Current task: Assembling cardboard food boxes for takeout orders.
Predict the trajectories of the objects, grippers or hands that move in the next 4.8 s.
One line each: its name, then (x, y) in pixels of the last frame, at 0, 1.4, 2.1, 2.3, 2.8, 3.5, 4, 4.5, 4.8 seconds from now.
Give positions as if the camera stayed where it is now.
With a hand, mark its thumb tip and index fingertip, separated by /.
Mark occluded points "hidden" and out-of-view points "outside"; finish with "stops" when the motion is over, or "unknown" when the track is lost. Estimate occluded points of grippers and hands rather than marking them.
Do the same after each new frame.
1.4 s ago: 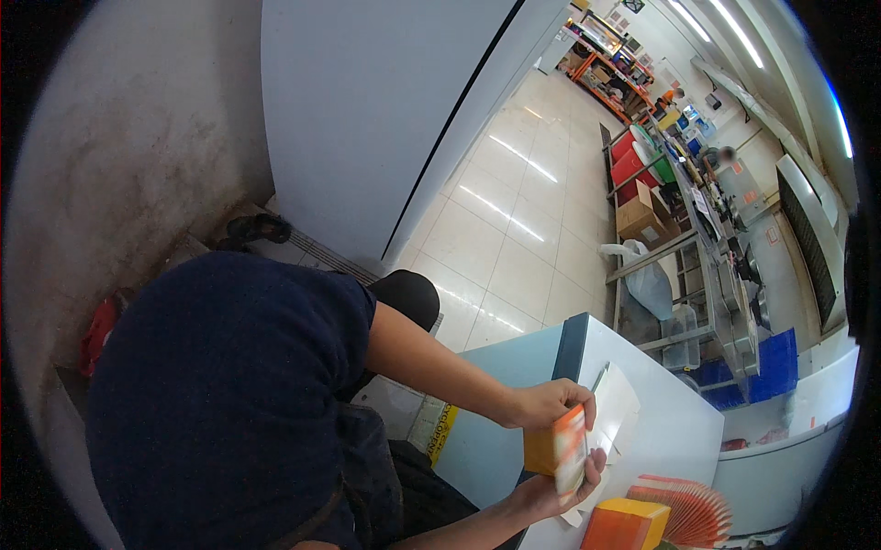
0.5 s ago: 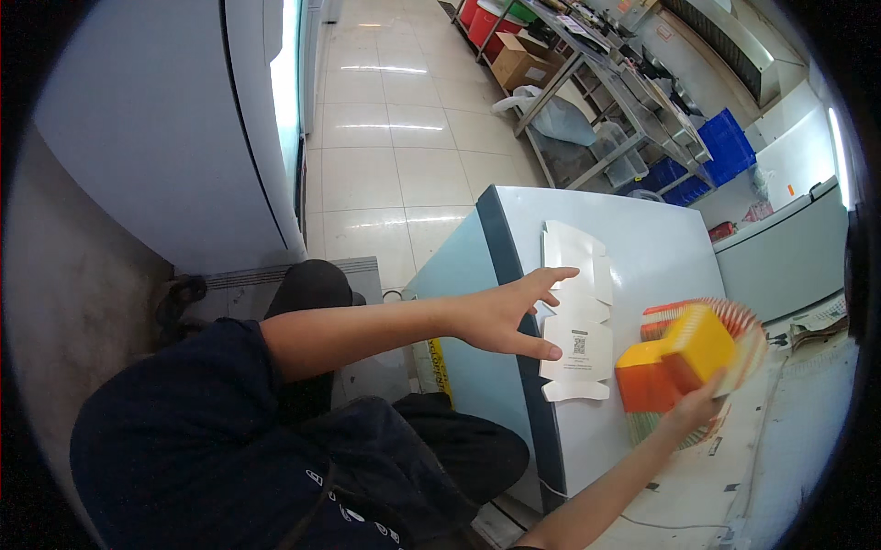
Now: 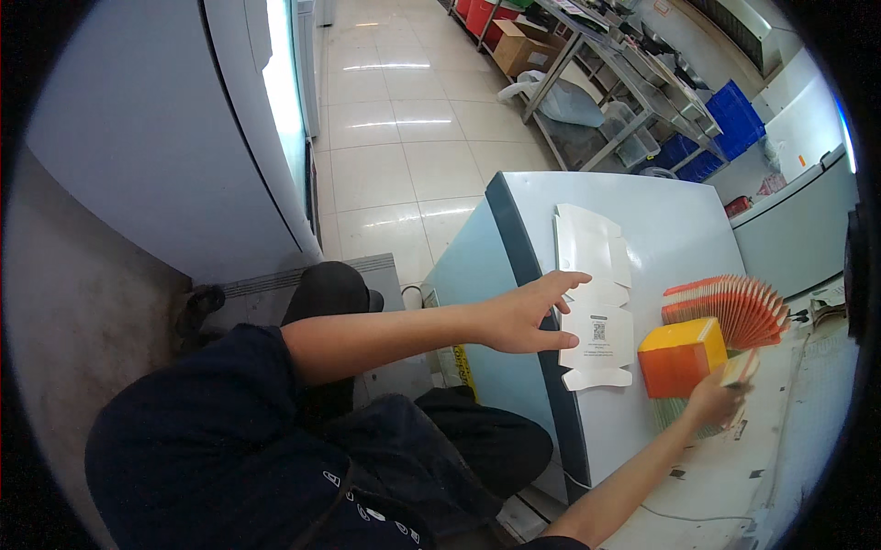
yellow and orange printed food box: (595, 300) (582, 291) (501, 253) (499, 211) (506, 251) (513, 261) (492, 277) (478, 259) (485, 287)
left hand: (571, 341)/(585, 277) (559, 323)/(566, 293) (554, 174)/(569, 175) (548, 182)/(562, 171) (558, 240)/(551, 230) (516, 217)/(503, 205) (508, 200)/(508, 200) (499, 198)/(497, 208) (494, 197)/(496, 209)
right hand: (725, 360)/(743, 381) (606, 327)/(606, 323) (562, 339)/(556, 332) (568, 311)/(564, 301) (608, 272)/(624, 259) (529, 261)/(537, 252) (526, 266)/(531, 256) (515, 262)/(514, 248) (523, 255)/(532, 244)

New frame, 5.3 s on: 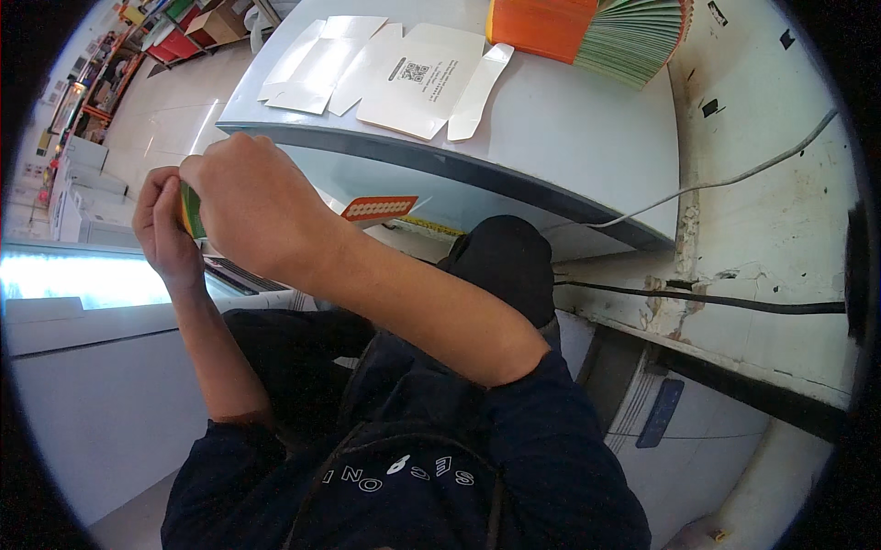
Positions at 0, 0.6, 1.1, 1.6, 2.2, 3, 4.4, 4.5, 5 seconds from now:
yellow and orange printed food box: (255, 213) (248, 230) (211, 207) (273, 249) (248, 181) (264, 190) (144, 164) (170, 96) (161, 142)
left hand: (169, 181)/(187, 173) (164, 184)/(182, 184) (145, 178)/(162, 183) (203, 175)/(203, 176) (197, 126)/(204, 142) (220, 128)/(216, 133) (147, 161)/(149, 177) (228, 142)/(218, 160) (169, 120)/(190, 112)
right hand: (204, 196)/(208, 182) (193, 208)/(192, 203) (195, 210)/(200, 187) (211, 173)/(208, 175) (222, 128)/(223, 115) (234, 113)/(243, 104) (228, 37)/(251, 35) (225, 43)/(252, 19) (228, 141)/(211, 122)

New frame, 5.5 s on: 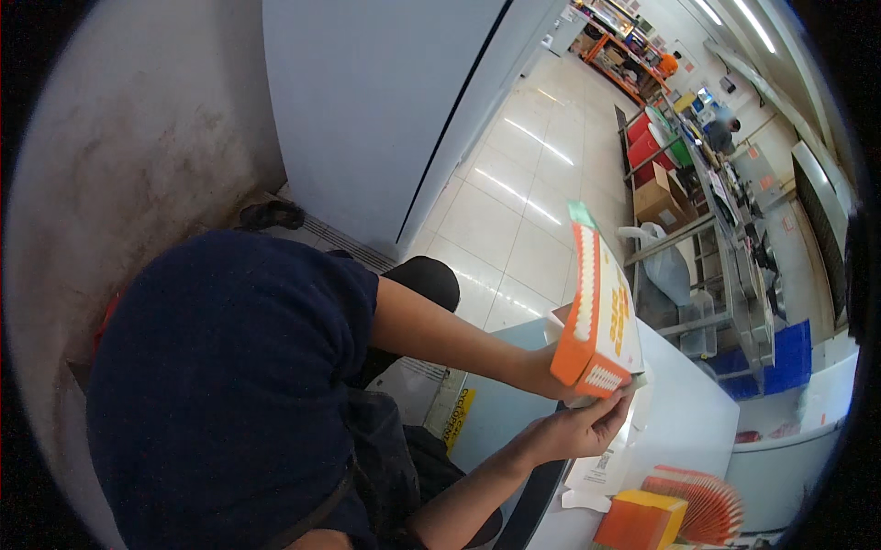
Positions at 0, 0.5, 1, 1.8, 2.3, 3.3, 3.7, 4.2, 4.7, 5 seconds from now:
yellow and orange printed food box: (599, 323) (600, 332) (601, 336) (631, 310) (556, 409) (551, 417) (550, 414) (586, 374) (554, 374) (602, 345)
left hand: (592, 395)/(602, 384) (598, 384)/(615, 368) (605, 384)/(622, 361) (630, 373)/(637, 362) (570, 421)/(576, 409) (613, 383)/(620, 383) (621, 376)/(628, 372) (627, 382)/(629, 373) (622, 397)/(622, 393) (627, 388)/(632, 384)
right hand: (621, 396)/(627, 388) (624, 398)/(635, 394) (621, 399)/(624, 398) (615, 392)/(637, 385) (613, 398)/(589, 409) (629, 419)/(626, 409) (624, 409)/(618, 404) (627, 403)/(630, 398) (622, 399)/(623, 395) (601, 373)/(636, 376)

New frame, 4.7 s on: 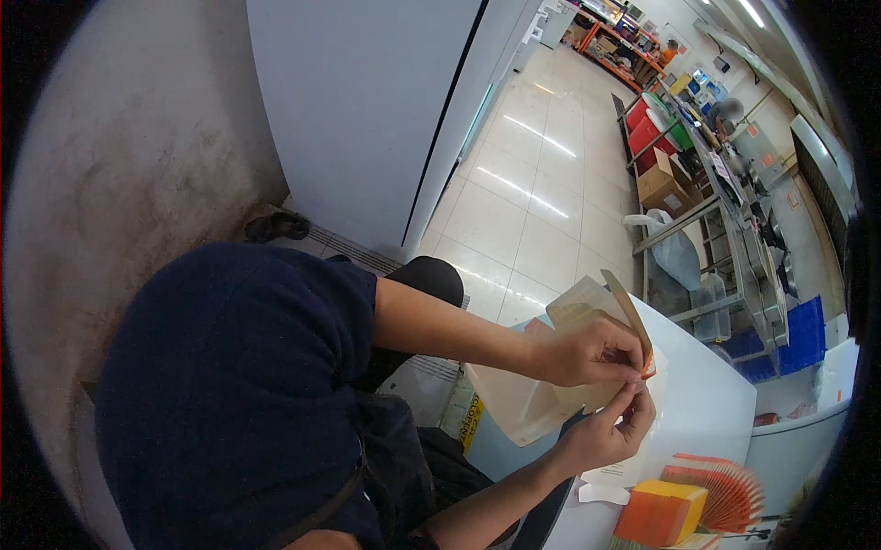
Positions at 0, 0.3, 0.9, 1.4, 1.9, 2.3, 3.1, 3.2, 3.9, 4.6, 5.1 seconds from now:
yellow and orange printed food box: (564, 364) (610, 333) (604, 379) (595, 397) (583, 398) (574, 409) (647, 327) (647, 326) (646, 349) (644, 355) (661, 330)
left hand: (634, 384)/(634, 379) (638, 374)/(643, 370) (652, 311)/(650, 321) (625, 360)/(629, 362) (615, 372)/(603, 370) (620, 381)/(608, 381) (640, 341)/(639, 258) (641, 335)/(636, 255) (642, 373)/(649, 304) (645, 358)/(639, 298) (646, 361)/(642, 276)
right hand: (634, 386)/(635, 382) (611, 361)/(648, 361) (636, 402)/(644, 386) (643, 400)/(649, 393) (621, 389)/(619, 393) (613, 386)/(625, 374) (617, 384)/(633, 373) (612, 382)/(623, 372) (628, 389)/(629, 385) (624, 390)/(626, 389) (631, 389)/(637, 375)

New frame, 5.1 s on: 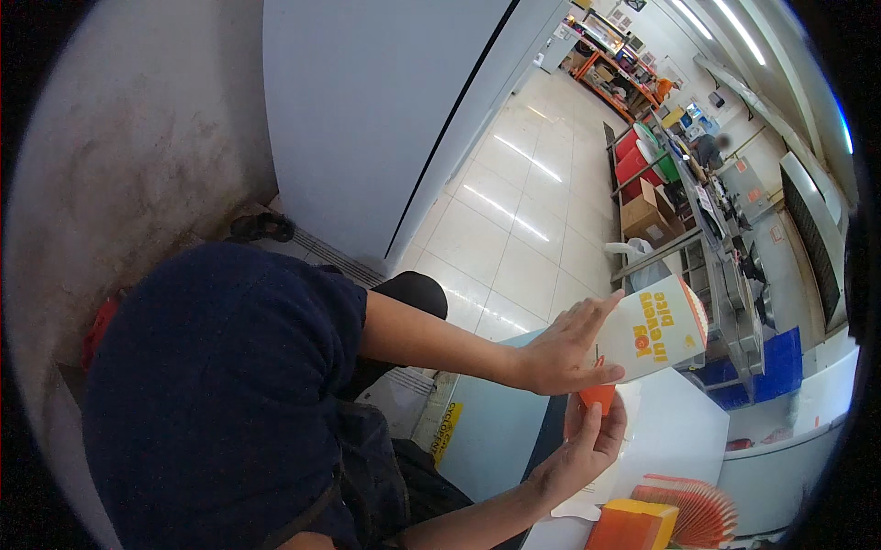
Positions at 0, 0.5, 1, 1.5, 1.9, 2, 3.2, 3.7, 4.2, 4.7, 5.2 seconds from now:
yellow and orange printed food box: (633, 351) (624, 379) (618, 347) (616, 368) (606, 375) (603, 377) (587, 409) (607, 360) (577, 417) (550, 381) (550, 399)
left hand: (618, 379)/(617, 299) (606, 388)/(619, 313) (614, 381)/(623, 304) (619, 379)/(623, 332) (619, 377)/(614, 335) (614, 381)/(610, 340) (598, 402)/(609, 348) (600, 312)/(605, 307) (589, 396)/(603, 388) (601, 330)/(605, 335) (599, 361)/(603, 351)
right hand: (602, 405)/(608, 393) (602, 400)/(603, 385) (597, 398)/(600, 393) (605, 413)/(610, 407) (603, 414)/(606, 408) (602, 411)/(605, 407) (597, 416)/(598, 421) (603, 406)/(595, 408) (607, 411)/(600, 416) (586, 385)/(612, 380) (604, 398)/(616, 391)

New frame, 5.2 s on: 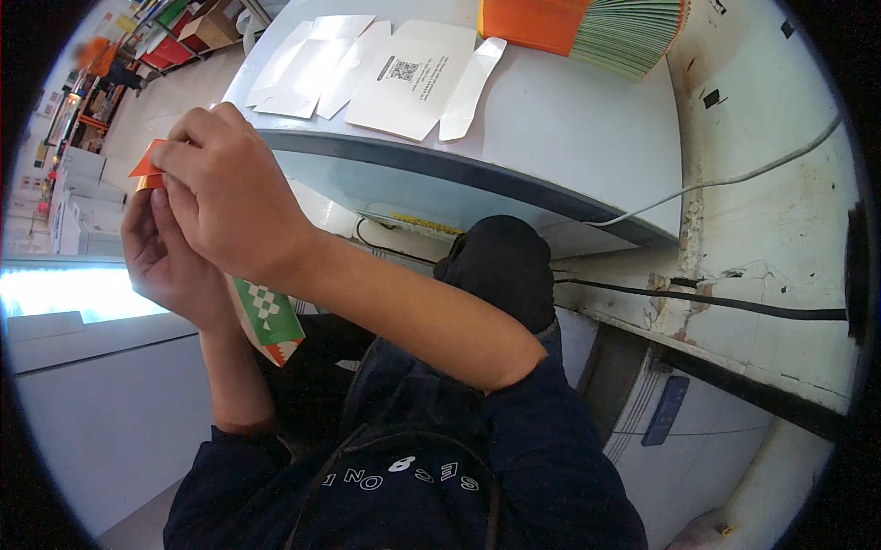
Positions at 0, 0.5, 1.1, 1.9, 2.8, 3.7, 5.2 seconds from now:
yellow and orange printed food box: (213, 241) (208, 233) (206, 220) (151, 172) (201, 291) outside (482, 4)
left hand: (153, 196)/(151, 185) (146, 207)/(143, 195) (162, 189)/(160, 180) (118, 237)/(135, 188) (249, 205)/(251, 145) (334, 167)/(308, 111) (372, 191)/(349, 149)
right hand: (169, 183)/(161, 165) (170, 165)/(171, 154) (185, 173)/(188, 167) (194, 139)/(175, 139) (246, 218)/(207, 155) outside (328, 75)/(338, 70)

